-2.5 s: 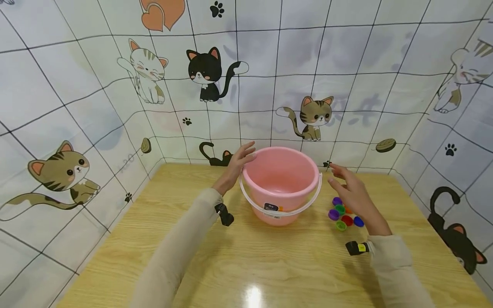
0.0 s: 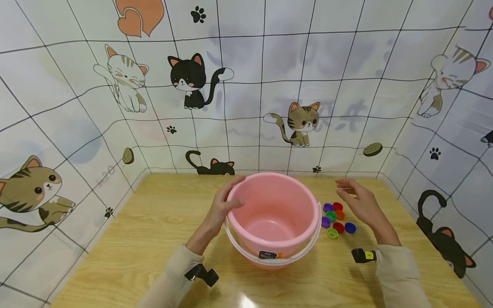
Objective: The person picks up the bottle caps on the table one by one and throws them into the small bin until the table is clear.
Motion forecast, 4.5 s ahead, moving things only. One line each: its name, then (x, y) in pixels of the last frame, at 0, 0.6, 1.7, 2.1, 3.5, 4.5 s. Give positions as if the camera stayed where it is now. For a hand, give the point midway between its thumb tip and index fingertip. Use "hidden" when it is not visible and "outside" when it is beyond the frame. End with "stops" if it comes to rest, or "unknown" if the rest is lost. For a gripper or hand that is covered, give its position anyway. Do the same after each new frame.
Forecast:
blue bottle cap: (350, 228) (350, 228) (350, 228) (352, 224) (350, 199) (342, 190)
right hand: (340, 186) (350, 218) (354, 230) (355, 225) (351, 198) (343, 191)

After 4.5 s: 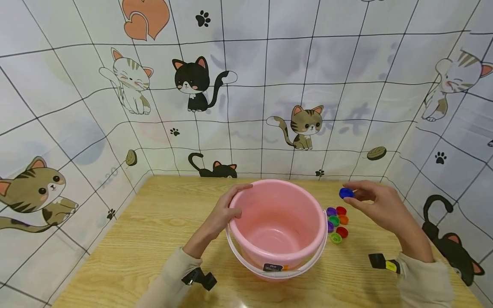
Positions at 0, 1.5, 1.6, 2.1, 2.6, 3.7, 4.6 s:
blue bottle cap: (347, 193) (328, 197) (326, 198) (319, 200) (314, 199) (296, 188) (282, 183)
right hand: (347, 194) (329, 201) (328, 200) (321, 203) (316, 201) (297, 192) (283, 186)

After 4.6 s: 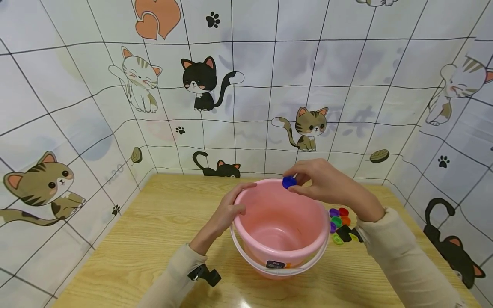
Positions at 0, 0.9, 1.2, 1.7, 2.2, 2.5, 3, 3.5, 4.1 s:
blue bottle cap: (289, 182) (282, 180) (282, 179) (282, 179) (282, 179) (280, 188) (294, 248) stops
right hand: (290, 185) (283, 182) (282, 181) (282, 180) (282, 181) (282, 181) (282, 181) (300, 184) (322, 188)

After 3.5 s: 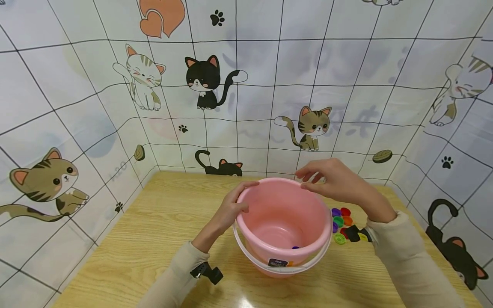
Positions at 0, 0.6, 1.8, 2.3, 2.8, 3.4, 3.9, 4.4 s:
right hand: (303, 184) (325, 188) (315, 217) (315, 227) (329, 216) (344, 229) (344, 236) (343, 237)

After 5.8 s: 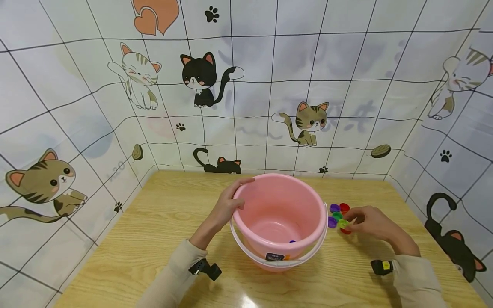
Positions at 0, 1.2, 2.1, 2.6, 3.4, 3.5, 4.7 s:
lime green bottle cap: (344, 224) (345, 218) (345, 214) (345, 211) (346, 205) (346, 204) (340, 191)
right hand: (346, 225) (346, 220) (346, 214) (345, 211) (346, 206) (347, 205) (340, 192)

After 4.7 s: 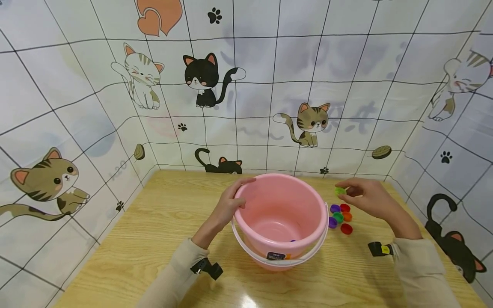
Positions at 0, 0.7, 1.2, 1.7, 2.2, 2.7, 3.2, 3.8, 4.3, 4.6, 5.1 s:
lime green bottle cap: (340, 191) (339, 183) (337, 179) (334, 175) (326, 172) (319, 173) (309, 173) (297, 173) (289, 174) stops
right hand: (341, 193) (340, 185) (338, 181) (334, 177) (328, 175) (320, 176) (310, 176) (297, 177) (290, 177) (289, 176) (287, 175)

